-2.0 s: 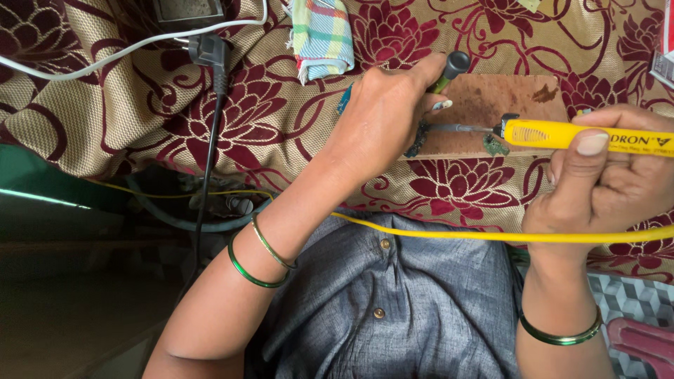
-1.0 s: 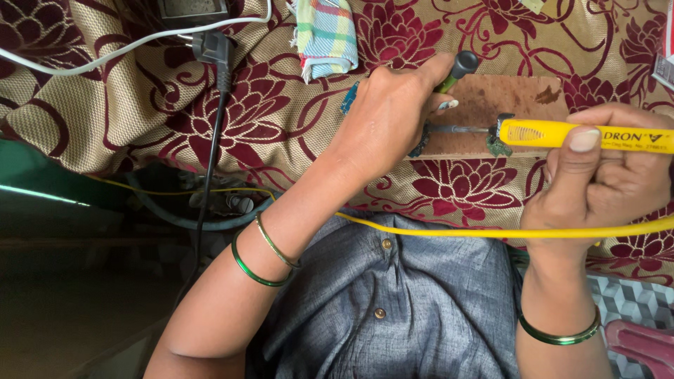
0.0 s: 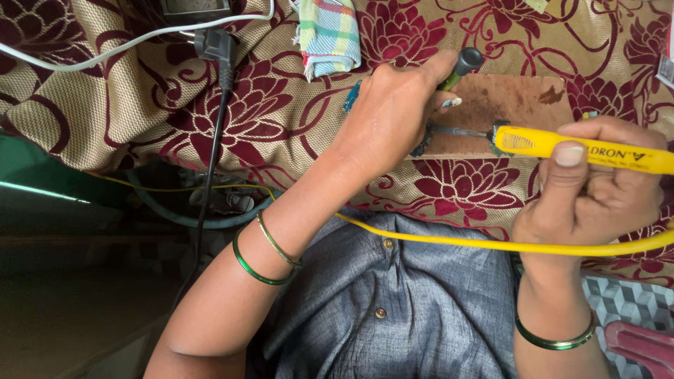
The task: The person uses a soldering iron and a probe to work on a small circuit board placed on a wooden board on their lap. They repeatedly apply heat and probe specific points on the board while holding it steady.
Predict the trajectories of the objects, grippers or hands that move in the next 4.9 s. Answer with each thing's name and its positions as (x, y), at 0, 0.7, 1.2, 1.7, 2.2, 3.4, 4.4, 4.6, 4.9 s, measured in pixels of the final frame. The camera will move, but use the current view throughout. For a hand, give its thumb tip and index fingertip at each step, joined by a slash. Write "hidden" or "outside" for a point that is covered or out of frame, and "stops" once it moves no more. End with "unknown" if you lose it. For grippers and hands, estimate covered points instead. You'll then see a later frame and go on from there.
yellow soldering iron: (548, 144) (547, 86) (524, 78) (541, 75) (550, 72) (584, 112) (579, 102) (567, 98) (557, 83)
green screwdriver probe with black cap: (453, 79) (448, 80) (450, 80) (439, 80) (389, 111) (388, 123) (395, 126) stops
blue circuit board: (393, 119) (393, 121) (393, 118) (415, 119) (403, 112) stops
left hand: (448, 93)/(452, 61) (449, 95)/(448, 66) (452, 97)/(449, 62) (438, 93)/(433, 73) (400, 113)/(401, 108) (401, 123)/(401, 118) (409, 124)/(405, 119) stops
right hand: (574, 142)/(576, 140) (561, 77)/(581, 73) (531, 60)/(546, 65) (549, 62)/(557, 61) (565, 51)/(558, 57) (618, 96)/(589, 105) (611, 92)/(588, 100) (595, 85)/(581, 93) (579, 74)/(572, 72)

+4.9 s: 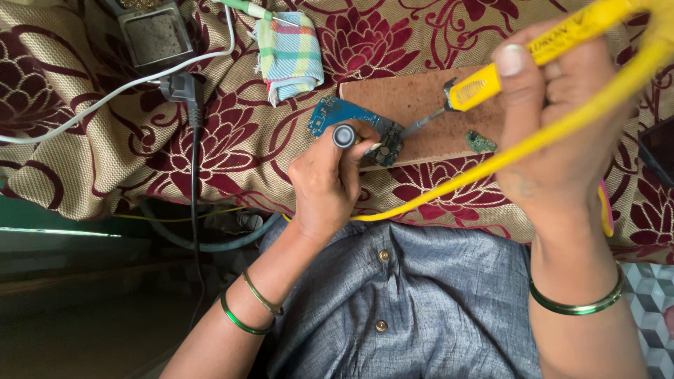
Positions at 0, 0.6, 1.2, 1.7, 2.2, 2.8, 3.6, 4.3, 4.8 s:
yellow soldering iron: (502, 74) (519, 77) (512, 81) (515, 79) (530, 80) (536, 95) (552, 105) (549, 107) (549, 110)
green screwdriver probe with black cap: (355, 140) (350, 138) (350, 134) (348, 132) (350, 131) stops
right hand: (520, 62)/(519, 59) (542, 53)/(542, 61) (534, 58)/(534, 65) (538, 62)/(533, 71) (557, 61)/(548, 73) (565, 82)/(553, 91) (583, 107)/(562, 112) (581, 104)/(562, 109) (580, 107)/(558, 116)

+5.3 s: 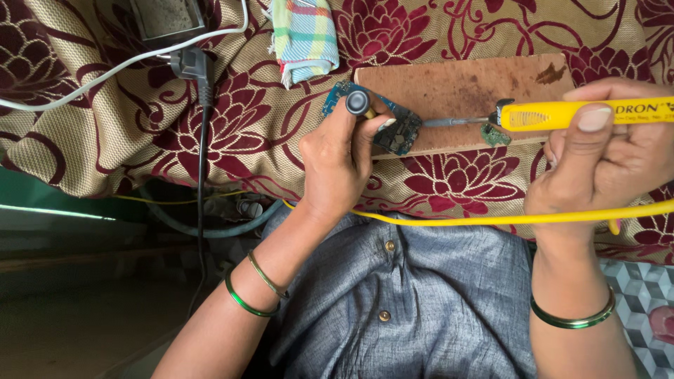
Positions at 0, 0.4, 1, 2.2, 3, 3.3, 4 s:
yellow soldering iron: (562, 115) (565, 116) (540, 123) (534, 137) (496, 153) (500, 86) (488, 15)
green screwdriver probe with black cap: (369, 113) (368, 112) (370, 111) (369, 109) (371, 109) (367, 106) (359, 100)
left hand: (385, 112)/(376, 106) (385, 112)/(377, 106) (384, 111)/(377, 105) (386, 111)/(379, 105) (381, 109)/(380, 106) (379, 107)/(377, 101) (374, 100)/(370, 94)
right hand: (594, 110)/(576, 114) (600, 115)/(578, 115) (561, 119)/(559, 108) (550, 136)/(547, 125) (478, 147)/(494, 132) (499, 89)/(500, 85) outside/(534, 25)

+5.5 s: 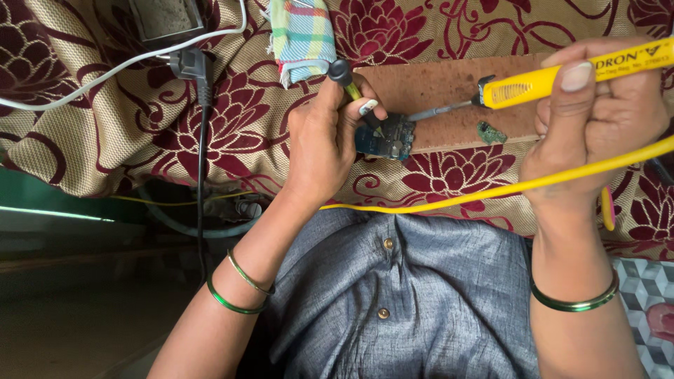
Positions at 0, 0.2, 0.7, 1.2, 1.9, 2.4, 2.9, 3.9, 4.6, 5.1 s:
yellow soldering iron: (547, 83) (554, 97) (582, 113) (556, 122) (542, 87) (530, 99) (531, 99) (518, 82) (593, 111) (584, 108)
green screwdriver probe with black cap: (353, 92) (353, 92) (354, 94) (367, 98) (368, 99) (376, 105) (382, 107) (384, 110) (384, 107) (377, 102)
left hand: (366, 94)/(366, 92) (365, 93)/(365, 92) (370, 94)/(367, 92) (381, 104)/(374, 93) (377, 103)/(376, 94) (385, 110)/(380, 100) (392, 115)/(388, 102) (382, 122)/(388, 93) (380, 122)/(385, 91) (377, 115)/(380, 94)
right hand: (577, 70)/(561, 76) (585, 88)/(563, 97) (628, 108)/(593, 113) (584, 122)/(569, 121) (564, 73)/(558, 79) (549, 87)/(547, 92) (550, 88)/(550, 89) (531, 68)/(543, 64) (637, 121)/(598, 125) (630, 115)/(587, 123)

